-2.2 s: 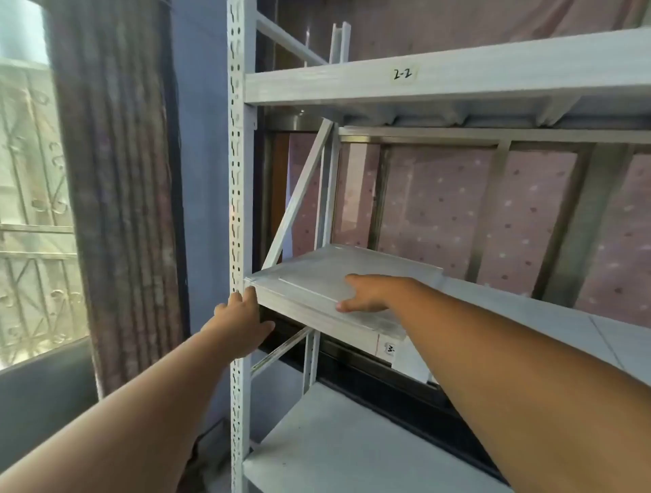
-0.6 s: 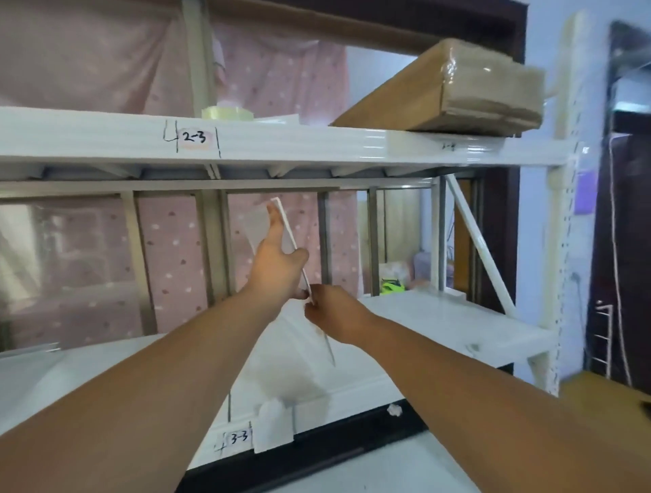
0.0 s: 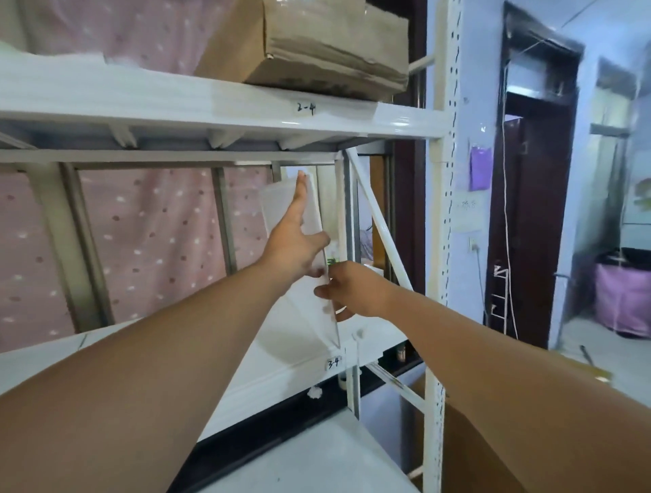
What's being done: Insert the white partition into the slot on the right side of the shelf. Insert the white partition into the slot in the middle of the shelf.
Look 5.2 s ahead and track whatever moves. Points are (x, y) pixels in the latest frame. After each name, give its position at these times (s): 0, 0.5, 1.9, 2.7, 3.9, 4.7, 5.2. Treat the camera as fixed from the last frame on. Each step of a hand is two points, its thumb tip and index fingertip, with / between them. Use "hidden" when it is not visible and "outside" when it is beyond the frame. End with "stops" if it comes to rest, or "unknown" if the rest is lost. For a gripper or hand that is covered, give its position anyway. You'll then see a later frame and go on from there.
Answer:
white translucent partition panel: (300, 264) (339, 254) (350, 258) (303, 259) stops
right hand: (319, 290)/(322, 284) (351, 277)/(350, 278) (360, 281)/(356, 286) (335, 269)/(363, 236) outside unknown

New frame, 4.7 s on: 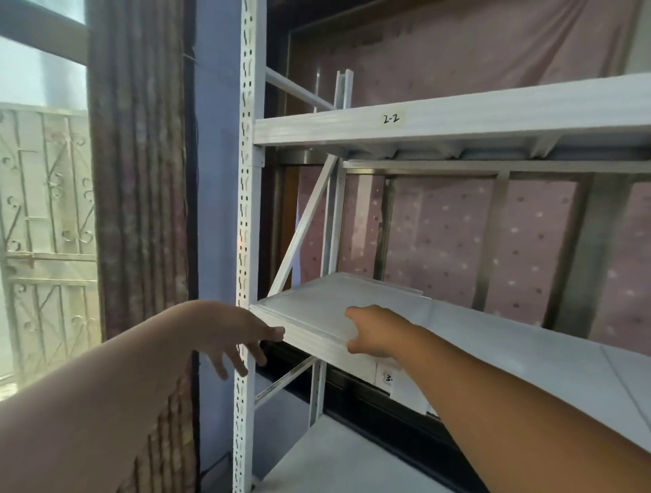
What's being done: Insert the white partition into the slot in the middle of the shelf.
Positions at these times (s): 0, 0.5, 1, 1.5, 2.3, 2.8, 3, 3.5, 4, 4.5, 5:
white translucent partition panel: (346, 303) (466, 266) outside outside outside outside outside outside outside outside outside
left hand: (285, 334)/(270, 337) (465, 247)/(461, 243) outside outside outside outside outside outside outside outside/(647, 303) (382, 313)/(367, 278)
right hand: (347, 345)/(348, 320) (495, 322)/(490, 294) outside outside outside outside outside outside outside outside (459, 314)/(467, 291)

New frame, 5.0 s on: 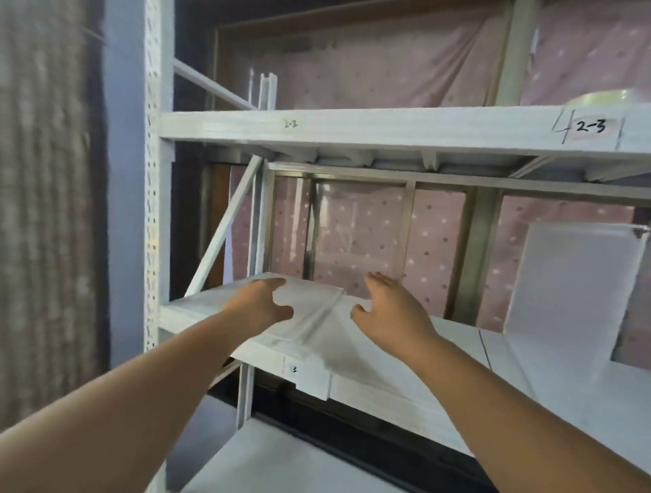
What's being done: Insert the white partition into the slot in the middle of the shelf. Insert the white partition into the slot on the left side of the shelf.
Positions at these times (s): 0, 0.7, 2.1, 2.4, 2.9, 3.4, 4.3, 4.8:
white translucent partition panel: (280, 310) (257, 300) (326, 256) (329, 261) (338, 261) (341, 262) (342, 262) (346, 261)
left hand: (294, 307)/(284, 274) (199, 349)/(182, 334) (326, 272)/(334, 222) (328, 276)/(340, 220) (337, 278)/(350, 222) (340, 277)/(355, 226) (340, 286)/(345, 237) (337, 303)/(342, 283)
right hand: (356, 304)/(367, 284) (239, 337)/(269, 326) (308, 294)/(314, 271) (312, 295)/(317, 273) (321, 296)/(328, 281) (326, 300)/(327, 291) (321, 321)/(321, 315) (319, 323)/(326, 313)

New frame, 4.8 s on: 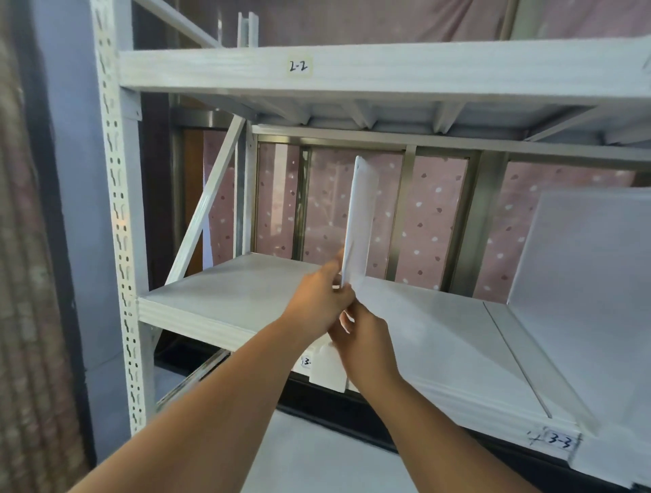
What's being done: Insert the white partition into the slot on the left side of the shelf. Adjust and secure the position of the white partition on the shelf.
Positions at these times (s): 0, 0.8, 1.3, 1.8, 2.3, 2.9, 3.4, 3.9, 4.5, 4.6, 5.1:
white translucent partition panel: (588, 295) (588, 295) (588, 295) (588, 295) (588, 295) (588, 295) (588, 295) (588, 295) (588, 295) (588, 295) outside
white translucent partition panel: (357, 239) (358, 243) (358, 243) (354, 240) (353, 240) (347, 239) (343, 235) (351, 242) stops
left hand: (348, 287)/(351, 263) (309, 365)/(285, 352) (338, 395)/(338, 388) (339, 375)/(356, 365) (330, 372)/(350, 369) (318, 367)/(355, 375) (311, 365)/(354, 384) (385, 383)/(426, 413) (467, 388)/(535, 405) (466, 385)/(539, 401) (462, 391)/(561, 418)
right hand: (331, 310)/(336, 299) (342, 337)/(359, 336) (344, 366)/(356, 327) (345, 363)/(357, 335) (335, 362)/(364, 348) (310, 374)/(357, 345) (313, 368)/(358, 362) (431, 417)/(409, 385) outside/(650, 412) (642, 468)/(622, 403) (635, 467)/(622, 408)

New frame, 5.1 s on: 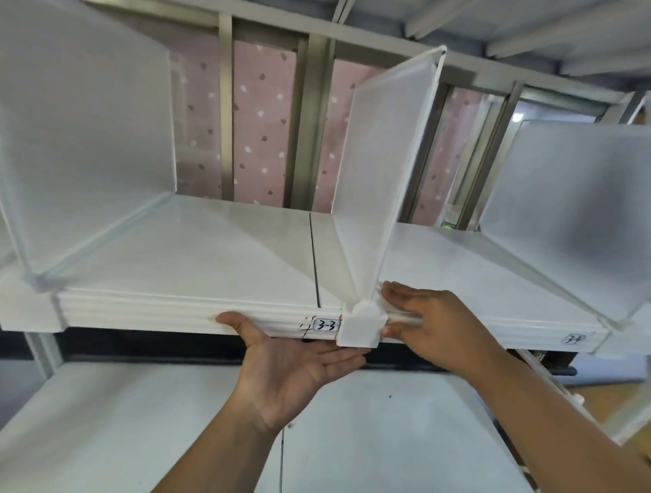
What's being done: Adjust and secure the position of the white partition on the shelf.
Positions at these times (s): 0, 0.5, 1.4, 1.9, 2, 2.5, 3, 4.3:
white translucent partition panel: (575, 213) (575, 213) (575, 213) (575, 213) (575, 213) (575, 213) (575, 213) (604, 209)
white translucent partition panel: (378, 178) (376, 172) (351, 172) (343, 170) (341, 170) (339, 169) (339, 169) hidden
left hand: (223, 301)/(338, 304) (228, 297)/(330, 311) (227, 306)/(294, 317) (234, 307)/(284, 324) (234, 307)/(280, 326) (239, 308)/(288, 326) (442, 335)/(465, 365) (584, 316)/(601, 318)
right hand: (383, 330)/(383, 286) (380, 330)/(385, 293) (356, 322)/(387, 292) (344, 321)/(388, 294) (341, 320)/(389, 298) (355, 328)/(388, 294) (532, 347)/(521, 320) (625, 342)/(613, 312)

